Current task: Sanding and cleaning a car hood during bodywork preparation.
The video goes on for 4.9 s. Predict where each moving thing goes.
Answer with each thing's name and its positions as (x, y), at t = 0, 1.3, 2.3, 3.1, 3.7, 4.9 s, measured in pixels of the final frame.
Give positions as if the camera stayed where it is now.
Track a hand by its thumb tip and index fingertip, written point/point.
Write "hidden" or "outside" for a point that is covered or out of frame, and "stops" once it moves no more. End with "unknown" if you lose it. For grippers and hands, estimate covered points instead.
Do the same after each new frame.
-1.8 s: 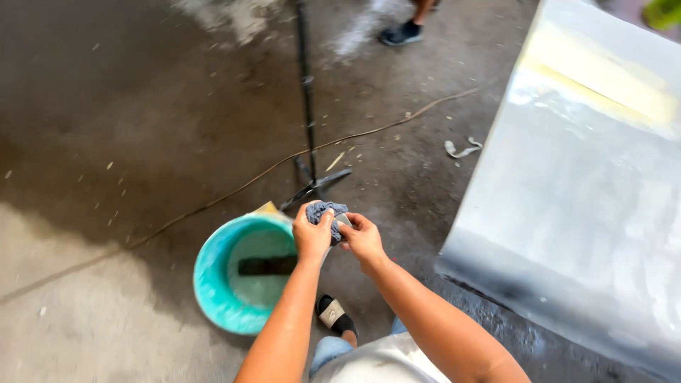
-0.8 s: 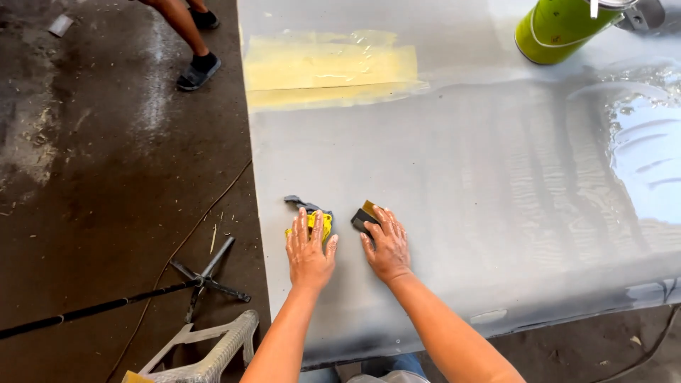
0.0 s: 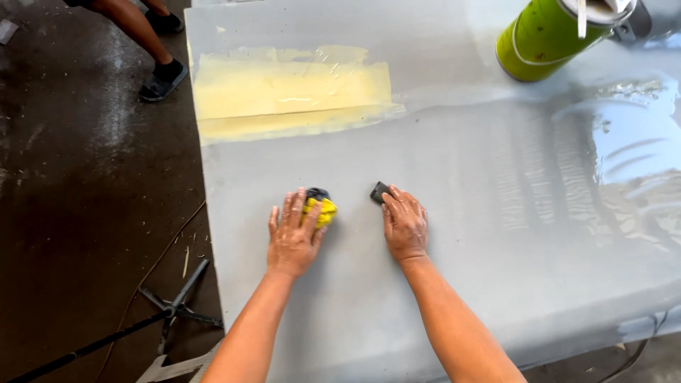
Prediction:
yellow and dark gray rag: (316, 209) (347, 140) (338, 140) (336, 141) (337, 137) (322, 138)
black sandpaper block: (384, 196) (452, 115) (438, 98) (392, 125) (459, 118) (426, 111)
left hand: (323, 228)/(316, 200) (361, 156)/(348, 133) (351, 154)/(332, 133) (351, 155)/(332, 133) (355, 146)/(337, 130) (337, 147)/(317, 128)
right hand: (385, 206)/(385, 194) (440, 138)/(450, 115) (406, 127)/(418, 103) (392, 156)/(394, 127) (439, 138)/(456, 119) (410, 139)/(423, 113)

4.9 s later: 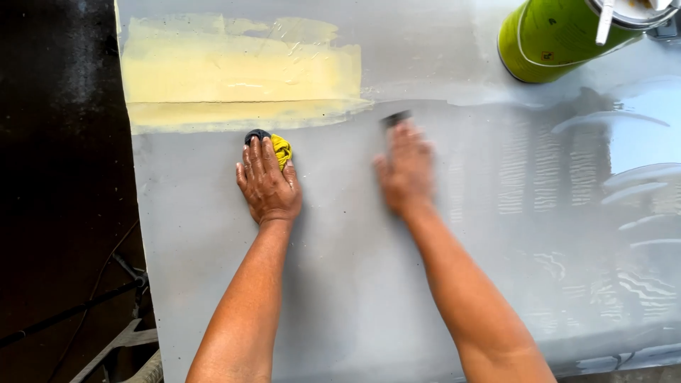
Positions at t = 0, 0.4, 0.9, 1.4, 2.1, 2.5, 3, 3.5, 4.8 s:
black sandpaper block: (399, 124) (397, 127) (464, 155) (455, 160) (379, 183) (339, 218) (364, 178) (384, 154) (328, 212)
right hand: (377, 157)/(395, 125) (382, 160)/(400, 129) (435, 173)/(464, 154) (420, 184)/(452, 163) (374, 224)/(383, 190) (345, 258)/(341, 222) (361, 218)/(368, 183) (374, 195)/(386, 160) (335, 251)/(334, 218)

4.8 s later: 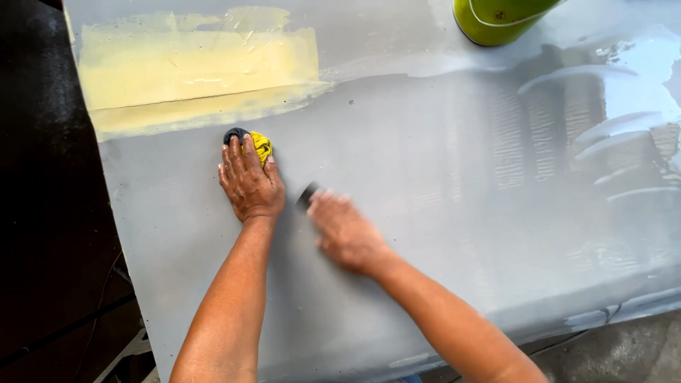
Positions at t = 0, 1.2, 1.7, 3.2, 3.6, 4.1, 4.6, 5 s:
yellow and dark gray rag: (248, 147) (261, 153) (259, 155) (264, 167) (313, 233) (284, 225) (292, 224) (285, 226)
black sandpaper block: (313, 199) (422, 124) (453, 98) (395, 181) (379, 217) (371, 224) (362, 229) (336, 234)
left hand: (269, 158)/(244, 136) (280, 170)/(261, 142) (278, 171)/(257, 143) (284, 184)/(264, 155) (319, 256)/(318, 224) (303, 242)/(285, 216) (309, 241)/(290, 215) (304, 236)/(281, 215)
right hand: (322, 236)/(319, 204) (399, 155)/(417, 128) (416, 124)/(441, 99) (388, 217)/(393, 188) (385, 251)/(384, 223) (376, 257)/(372, 231) (373, 264)/(366, 236) (341, 276)/(340, 239)

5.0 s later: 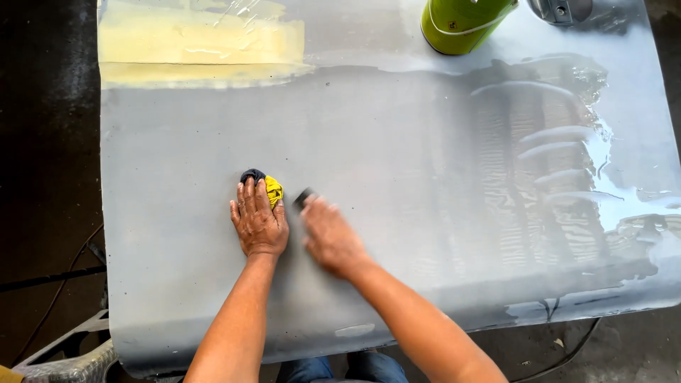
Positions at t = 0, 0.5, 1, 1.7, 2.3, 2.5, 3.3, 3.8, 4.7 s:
yellow and dark gray rag: (262, 189) (263, 188) (261, 186) (257, 188) (256, 188) (273, 197) (384, 184) (393, 123) (394, 119)
black sandpaper block: (308, 202) (314, 199) (346, 161) (293, 246) (312, 183) (400, 146) (326, 151) (316, 132) (272, 115)
left hand: (278, 201)/(259, 179) (279, 201)/(260, 179) (279, 200)/(259, 178) (275, 200)/(256, 178) (276, 201)/(254, 179) (295, 208)/(272, 187) (358, 177)/(343, 152) (349, 162)/(321, 132) (312, 129)/(273, 110)
right hand: (307, 242)/(310, 207) (313, 238)/(314, 207) (337, 198)/(344, 168) (293, 294)/(289, 257) (314, 216)/(310, 191) (372, 164)/(391, 145) (379, 199)/(377, 181) (383, 129)/(389, 112) (382, 123)/(390, 107)

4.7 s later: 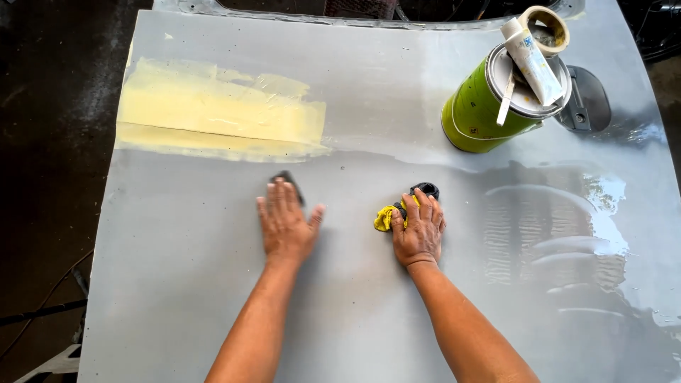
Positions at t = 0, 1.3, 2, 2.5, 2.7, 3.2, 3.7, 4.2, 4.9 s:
yellow and dark gray rag: (408, 210) (410, 207) (409, 209) (410, 208) (407, 207) (412, 207) (407, 209) (272, 197) (420, 290)
black sandpaper block: (285, 188) (323, 162) (298, 206) (292, 212) (354, 228) (371, 206) (314, 225) (226, 273) (244, 251)
left hand: (323, 207)/(287, 182) (368, 188)/(331, 160) (331, 236)/(300, 205) (326, 235)/(292, 207) (387, 272)/(362, 229) (394, 251)/(378, 207) (341, 260)/(318, 224) (272, 285)/(236, 265) (285, 267)/(250, 246)
right hand: (395, 212)/(405, 197) (397, 211)/(407, 195) (395, 213)/(404, 197) (395, 212)/(405, 196) (394, 211)/(403, 194) (396, 212)/(405, 196) (394, 213)/(403, 197) (272, 222)/(268, 199) (404, 290)/(420, 274)

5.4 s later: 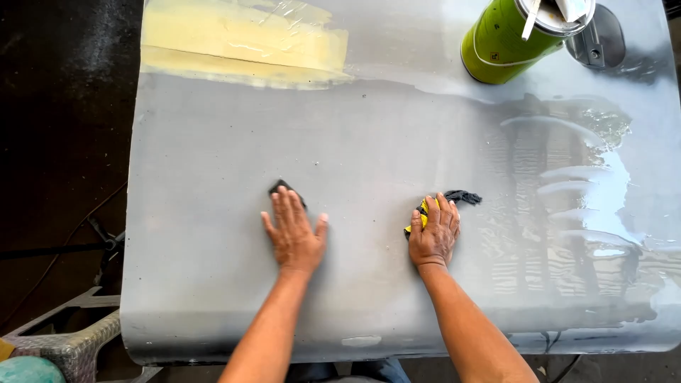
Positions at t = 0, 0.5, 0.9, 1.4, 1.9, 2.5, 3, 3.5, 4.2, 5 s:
yellow and dark gray rag: (433, 211) (437, 207) (433, 207) (434, 205) (433, 206) (434, 204) (435, 206) (392, 253) (433, 269) (435, 270)
black sandpaper block: (286, 196) (274, 211) (302, 227) (309, 235) (291, 248) (276, 253) (263, 264) (268, 287) (320, 274) (343, 286)
left hand: (329, 218)/(297, 192) (312, 226)/(277, 203) (335, 251)/(310, 222) (343, 259)/(314, 230) (341, 269)/(312, 242) (315, 265)/(282, 246) (301, 275)/(264, 258) (313, 304)/(286, 276) (357, 305)/(328, 270) (359, 328)/(349, 285)
right hand: (415, 213)/(426, 198) (416, 210)/(428, 195) (414, 209)/(426, 193) (414, 209)/(426, 194) (414, 208)/(426, 193) (415, 207)/(427, 192) (416, 208)/(428, 193) (390, 268)/(388, 244) (415, 282)/(426, 256) (417, 282)/(426, 257)

